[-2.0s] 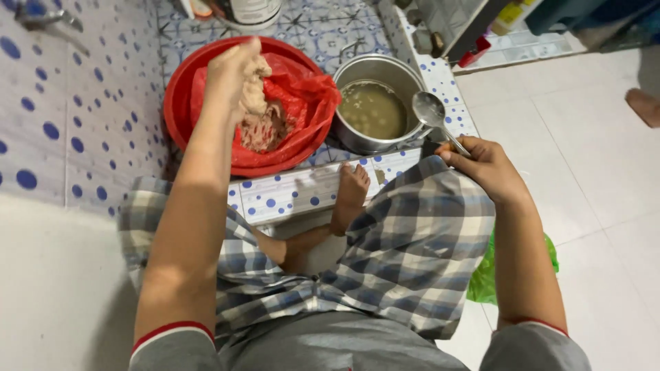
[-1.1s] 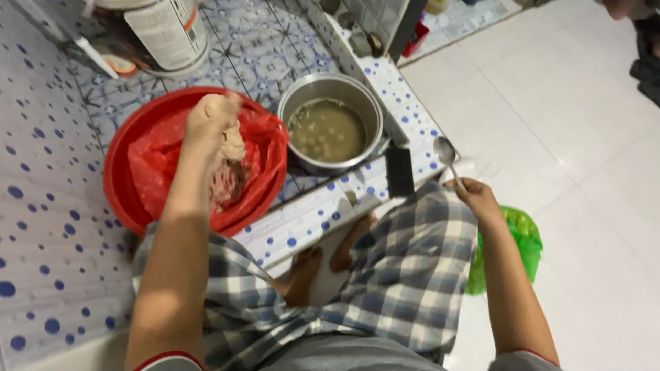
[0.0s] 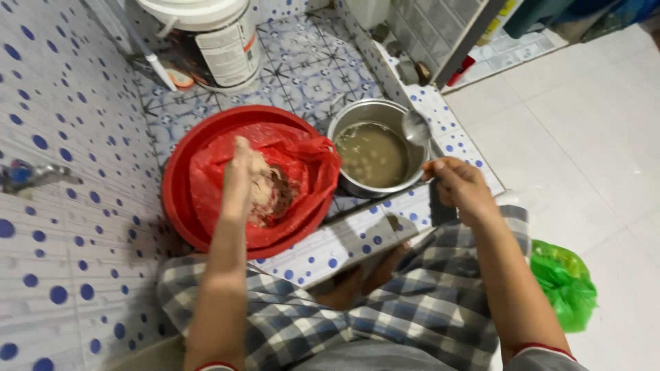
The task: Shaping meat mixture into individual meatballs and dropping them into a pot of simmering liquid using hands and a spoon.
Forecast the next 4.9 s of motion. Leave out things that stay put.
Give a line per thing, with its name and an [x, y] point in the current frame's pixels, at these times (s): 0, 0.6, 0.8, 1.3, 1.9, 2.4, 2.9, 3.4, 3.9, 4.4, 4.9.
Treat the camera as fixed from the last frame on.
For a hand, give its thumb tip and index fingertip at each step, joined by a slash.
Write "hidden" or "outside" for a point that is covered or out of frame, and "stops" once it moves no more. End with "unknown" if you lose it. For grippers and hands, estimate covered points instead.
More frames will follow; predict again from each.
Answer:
metal spoon: [425, 143] [324, 155] [319, 155] [307, 162] [284, 154] [272, 170] [289, 179] [376, 166] [384, 149] [299, 191] [302, 190]
lump of pale meat paste: [257, 180] [264, 188] [269, 188] [268, 188] [269, 188] [268, 192] [274, 199] [278, 195] [277, 196] [260, 184] [272, 182]
small pale meatball: hidden hidden hidden hidden hidden [264, 184] [274, 175] [367, 161] hidden hidden hidden
left hand: [250, 150]/[261, 166] [278, 173]/[271, 178] [278, 173]/[274, 179] [280, 175]/[274, 179] [283, 178]/[276, 172] [277, 181]/[275, 187] [282, 192]/[281, 192] [289, 192]/[286, 196] [285, 188]/[281, 194] [233, 164]/[251, 173] [288, 171]/[284, 169]
right hand: [438, 160]/[429, 165] [337, 166]/[332, 173] [332, 164]/[325, 173] [323, 170]/[316, 175] [299, 165]/[294, 161] [290, 179]/[285, 174] [306, 184]/[306, 188] [382, 170]/[382, 170] [385, 160]/[384, 156] [316, 193]/[312, 190] [314, 193]/[311, 193]

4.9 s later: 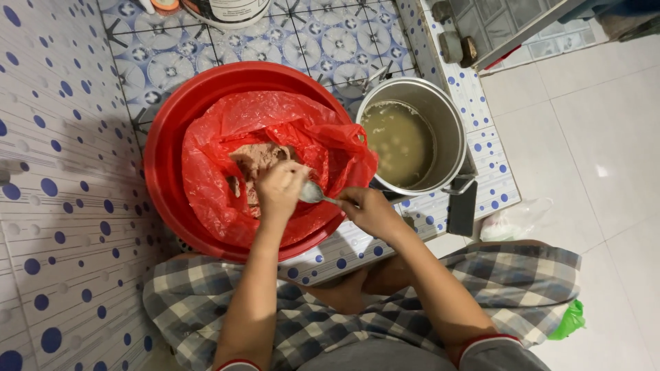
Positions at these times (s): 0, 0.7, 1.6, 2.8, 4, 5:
metal spoon: [325, 198] [379, 104] [403, 134] [389, 139] [375, 142] [307, 184]
lump of pale meat paste: [287, 180] [294, 182] [294, 185] [291, 188] [290, 190] [288, 195]
left hand: [308, 168]/[303, 166] [306, 170]/[303, 173] [306, 175]/[305, 176] [309, 187]/[304, 184] [313, 187]/[301, 189] [300, 185]/[298, 190]
right hand: [340, 206]/[336, 203] [386, 134]/[387, 126] [407, 161]/[406, 148] [395, 165]/[391, 153] [386, 170]/[381, 157] [328, 198]/[321, 192]

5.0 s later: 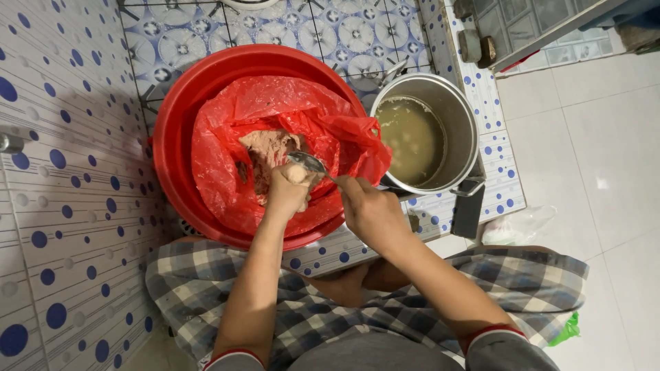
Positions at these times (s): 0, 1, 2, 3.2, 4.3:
metal spoon: [325, 174] [412, 146] [330, 192] [363, 175] [364, 173]
lump of pale meat paste: [300, 183] [296, 175] [292, 175] [286, 171] [299, 175]
small pale meatball: [295, 173] [403, 135] [413, 145] hidden hidden
left hand: [312, 174]/[310, 179] [308, 172]/[304, 177] [279, 150]/[276, 143] [304, 161]/[294, 172] [312, 167]/[307, 169]
right hand: [345, 189]/[339, 183] [418, 156]/[417, 152] [349, 202]/[343, 195] [382, 195]/[374, 186] [381, 191]/[376, 184]

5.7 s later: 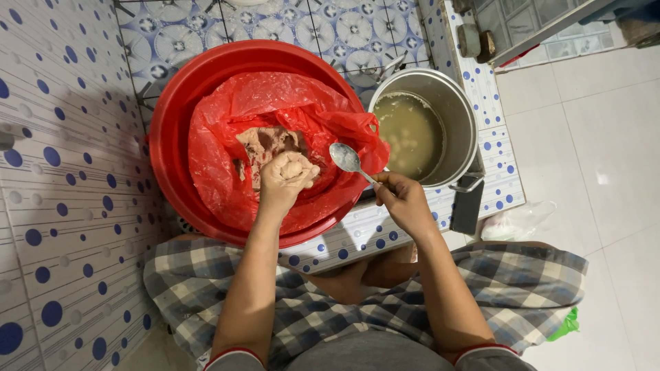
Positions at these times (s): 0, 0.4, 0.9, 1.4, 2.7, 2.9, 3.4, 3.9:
metal spoon: [360, 171] [360, 170] [359, 171] [359, 169] [319, 184] [328, 180] [411, 145] [430, 111]
small pale meatball: hidden [295, 164] [296, 165] [297, 167] [301, 174] [311, 171] [402, 135] hidden
left hand: [316, 169]/[306, 164] [321, 176]/[304, 167] [318, 172]/[312, 156] [322, 172]/[309, 174] [301, 177]/[303, 176] [305, 175]/[308, 172] [308, 170]/[303, 176] [306, 158]/[292, 170]
right hand: [378, 189]/[370, 182] [378, 189]/[370, 182] [379, 189]/[370, 182] [378, 188]/[370, 182] [339, 198]/[333, 193] [351, 190]/[347, 190] [417, 153]/[415, 149] [427, 136]/[426, 124]

